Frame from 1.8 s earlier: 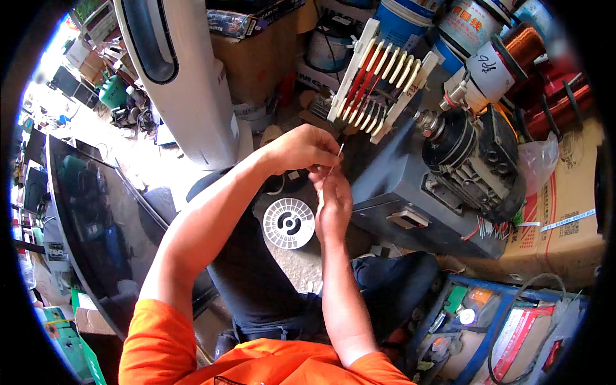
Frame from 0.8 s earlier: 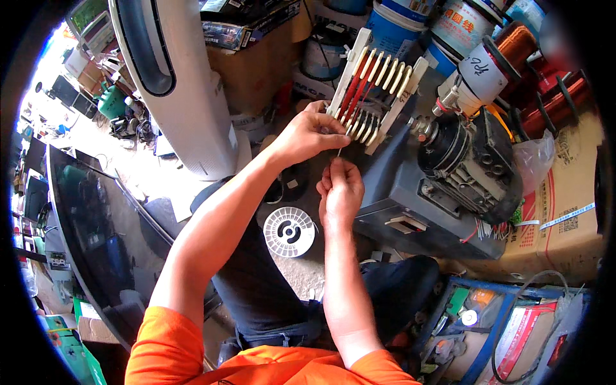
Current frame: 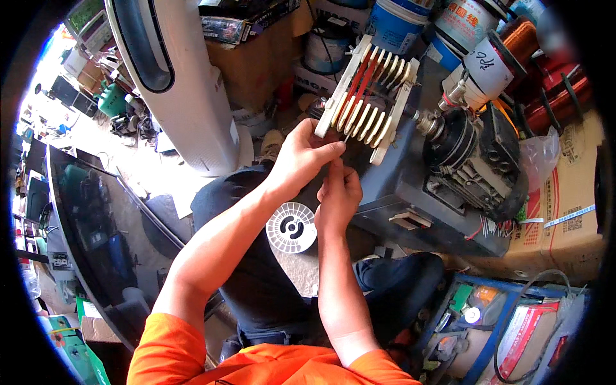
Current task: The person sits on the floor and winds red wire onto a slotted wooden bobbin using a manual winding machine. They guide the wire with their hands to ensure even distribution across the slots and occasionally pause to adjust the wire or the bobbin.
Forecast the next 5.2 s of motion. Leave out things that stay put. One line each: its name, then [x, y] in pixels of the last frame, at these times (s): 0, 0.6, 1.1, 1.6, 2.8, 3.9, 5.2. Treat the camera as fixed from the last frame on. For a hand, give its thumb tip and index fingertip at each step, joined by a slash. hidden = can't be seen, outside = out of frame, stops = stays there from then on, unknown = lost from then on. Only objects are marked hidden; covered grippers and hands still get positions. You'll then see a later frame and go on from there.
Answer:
left hand: [341, 144]/[330, 136] [341, 140]/[328, 133] [343, 142]/[329, 137] [343, 147]/[331, 140] [345, 157]/[346, 172] [340, 154]/[340, 169] [341, 156]/[340, 170]

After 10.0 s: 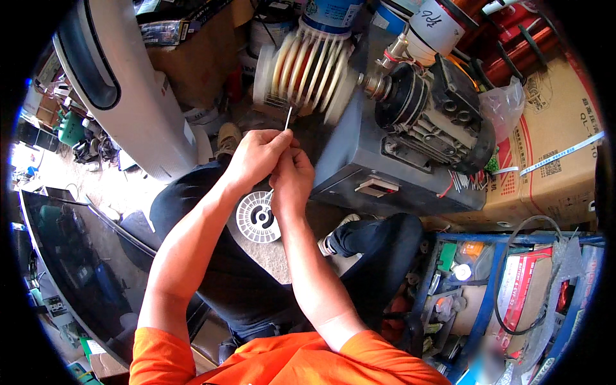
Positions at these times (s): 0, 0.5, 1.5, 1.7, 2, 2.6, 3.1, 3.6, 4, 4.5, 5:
left hand: [289, 131]/[291, 147] [289, 131]/[291, 147] [289, 132]/[290, 147] [287, 132]/[289, 148] [289, 132]/[290, 146] [292, 131]/[292, 146] [288, 132]/[290, 146] [288, 131]/[290, 147] [291, 133]/[294, 145] [295, 121]/[302, 122] [298, 115]/[308, 119]
right hand: [286, 143]/[276, 152] [286, 142]/[278, 155] [286, 143]/[278, 154] [287, 142]/[279, 155] [286, 143]/[279, 156] [288, 142]/[280, 154] [286, 141]/[277, 156] [286, 141]/[277, 155] [287, 149]/[278, 156] [270, 174]/[266, 179] [265, 209]/[265, 214]

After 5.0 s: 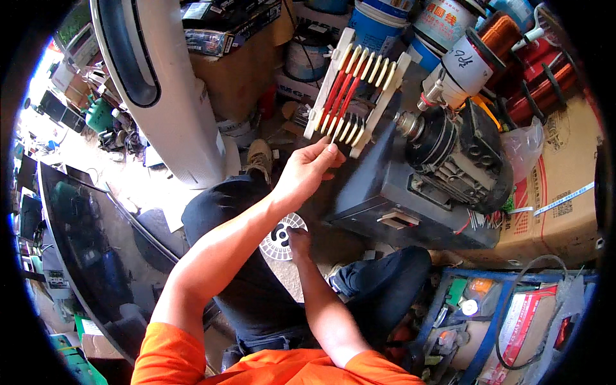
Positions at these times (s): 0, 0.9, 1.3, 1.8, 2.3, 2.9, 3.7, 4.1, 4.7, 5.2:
slotted cream winding bobbin: [355, 92] [355, 92] [355, 92] [351, 102] [356, 100] [362, 88] [352, 101] [357, 102] [357, 89] [348, 105]
thin white wire guide tube: [333, 141] [334, 136] [335, 137] [337, 136] [348, 126] hidden hidden hidden hidden hidden
thin red copper wire: [336, 134] [326, 166] [337, 129] [339, 123] [346, 113] [336, 140] [337, 142] [343, 141] [339, 141] [339, 146]
left hand: [335, 144]/[343, 148] [334, 136]/[343, 152] [336, 137]/[345, 152] [324, 124]/[321, 140] [326, 107]/[307, 112] [351, 57]/[336, 44] [322, 57]/[332, 73] [307, 63]/[314, 98] [316, 101]/[319, 93] [309, 72]/[310, 104]
right hand: [287, 228]/[286, 232] [329, 177]/[323, 173] [331, 154]/[326, 148] [340, 145]/[334, 143] [352, 138]/[349, 140] [330, 155]/[323, 160] [332, 158]/[327, 163] stops

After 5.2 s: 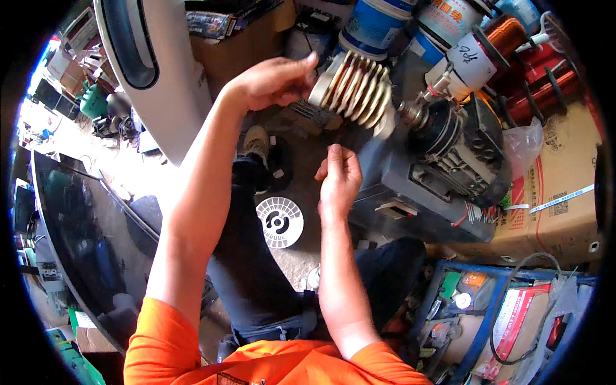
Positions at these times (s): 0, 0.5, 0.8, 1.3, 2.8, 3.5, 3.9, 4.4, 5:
slotted cream winding bobbin: [355, 90] [362, 85] [355, 90] [368, 77] [356, 87] stops
thin white wire guide tube: hidden hidden hidden hidden [318, 194] [313, 188] [313, 178] [305, 186] [319, 172]
thin red copper wire: [341, 133] [337, 137] [337, 139] [339, 135] [339, 138] [329, 147] [323, 155] [321, 164] [332, 144]
left hand: [315, 57]/[314, 89] [321, 77]/[338, 64] [306, 91]/[320, 93] [309, 83]/[328, 73] [327, 89]/[320, 99] [334, 134]/[326, 122] [334, 142]/[329, 133] stops
right hand: [335, 145]/[329, 151] [327, 156]/[323, 160] [331, 153]/[324, 159] [330, 151]/[325, 155] [335, 146]/[332, 153] [327, 159]/[327, 148] [322, 159]/[321, 153] [312, 175]/[313, 173] [331, 165]/[324, 166]

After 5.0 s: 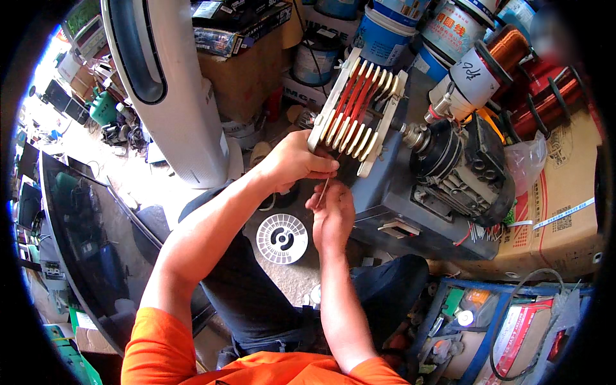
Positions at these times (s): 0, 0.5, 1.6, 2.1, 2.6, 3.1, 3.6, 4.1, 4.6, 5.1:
thin white wire guide tube: [322, 193] [331, 173] [339, 157] [341, 157] [342, 161] [342, 161] [341, 161] [341, 161] [342, 163] [334, 159]
thin red copper wire: [335, 165] [343, 151] [351, 136] [352, 136] [351, 141] [352, 140] [351, 142] [351, 142] [352, 144] [344, 139]
left hand: [335, 164]/[332, 152] [335, 167]/[336, 151] [340, 175]/[333, 181] [340, 171]/[340, 185] [339, 174]/[339, 187] [340, 174]/[339, 187] [339, 173]/[337, 183] [339, 175]/[337, 187] stops
right hand: [334, 185]/[328, 186] [320, 195]/[313, 196] [330, 180]/[323, 186] [335, 181]/[328, 187] [336, 183]/[328, 188] [337, 183]/[328, 189] [335, 183]/[326, 189] [336, 183]/[328, 189] [335, 184]/[326, 189] [329, 183]/[320, 189]

